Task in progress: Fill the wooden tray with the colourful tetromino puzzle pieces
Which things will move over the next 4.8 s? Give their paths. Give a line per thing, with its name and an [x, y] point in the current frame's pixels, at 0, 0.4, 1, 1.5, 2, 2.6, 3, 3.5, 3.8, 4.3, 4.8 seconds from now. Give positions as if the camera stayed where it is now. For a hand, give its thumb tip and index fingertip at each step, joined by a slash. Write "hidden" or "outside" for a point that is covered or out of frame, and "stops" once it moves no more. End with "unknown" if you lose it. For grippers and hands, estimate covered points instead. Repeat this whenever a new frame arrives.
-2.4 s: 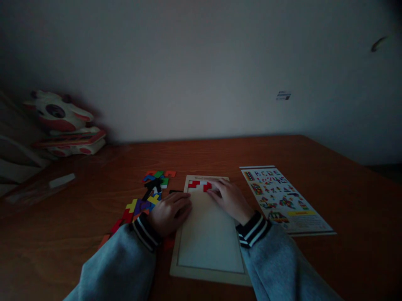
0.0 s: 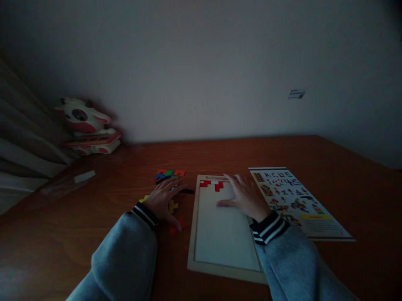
red Z-shaped puzzle piece: hidden hidden hidden hidden hidden hidden hidden [157, 185] [158, 185] [177, 192] [204, 201]
left hand: [180, 231]/[187, 185] [175, 190]/[173, 178] [160, 182]/[158, 177] [154, 185]/[162, 178] [157, 183]/[161, 184] [160, 184]/[163, 182] [160, 183]/[163, 179] [158, 186]/[164, 176] [157, 186]/[163, 178] [171, 182]/[174, 179] [198, 203]/[204, 200]
right hand: [217, 201]/[224, 175] [216, 202]/[222, 177] [216, 201]/[222, 178] [217, 198]/[221, 179] [217, 197]/[221, 179] [216, 197]/[220, 179] [216, 197]/[220, 179] [216, 197]/[220, 179] [216, 198]/[220, 179] [215, 198]/[221, 179] [210, 204]/[208, 194]

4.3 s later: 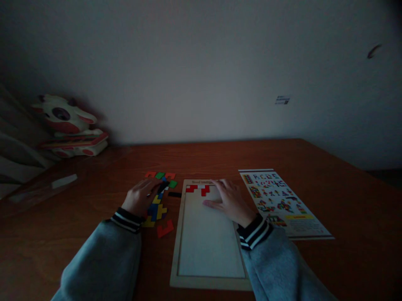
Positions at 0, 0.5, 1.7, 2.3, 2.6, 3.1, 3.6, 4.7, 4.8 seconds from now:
red Z-shaped puzzle piece: [164, 196] [192, 205] [194, 208] [199, 205] [199, 202] stops
left hand: [159, 186]/[163, 183] [186, 208]/[192, 204] [189, 206]/[193, 203] [194, 218]/[199, 215] [194, 222]/[201, 214] [194, 228]/[202, 209] [195, 228]/[203, 210] [184, 205]/[188, 193] [177, 196]/[178, 185]
right hand: [204, 202]/[210, 182] [198, 208]/[196, 198] [200, 208]/[198, 207] [201, 204]/[199, 203] [203, 204]/[202, 198] [205, 199]/[205, 196] [206, 199]/[205, 197] stops

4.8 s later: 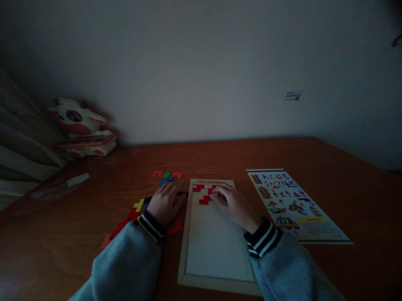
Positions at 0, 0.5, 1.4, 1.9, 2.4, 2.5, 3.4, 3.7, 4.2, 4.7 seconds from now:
yellow puzzle piece: hidden hidden [165, 207] [165, 206] [167, 208] [168, 207] [198, 203] [201, 204] [213, 192] [213, 217]
left hand: [184, 195]/[185, 184] [175, 207]/[171, 197] [173, 210]/[173, 204] [167, 210]/[172, 201] [168, 210]/[172, 205] [167, 208]/[174, 203] [190, 199]/[196, 199] [195, 203]/[200, 203] [199, 208]/[204, 205] [204, 222]/[212, 220]
right hand: [213, 196]/[211, 195] [213, 196]/[212, 196] [213, 196]/[212, 196] [213, 197]/[212, 196] [213, 196]/[212, 196] [213, 196]/[212, 196] [202, 211]/[204, 209] [203, 208]/[204, 206] [216, 189]/[217, 184] [213, 210]/[215, 201]

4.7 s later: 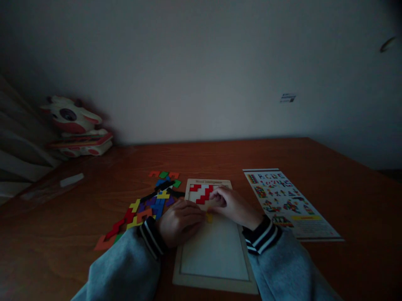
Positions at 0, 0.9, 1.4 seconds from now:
yellow puzzle piece: [209, 217] [206, 207] [207, 207]
left hand: [200, 222]/[208, 219] [199, 221]/[206, 210] [200, 224]/[207, 212]

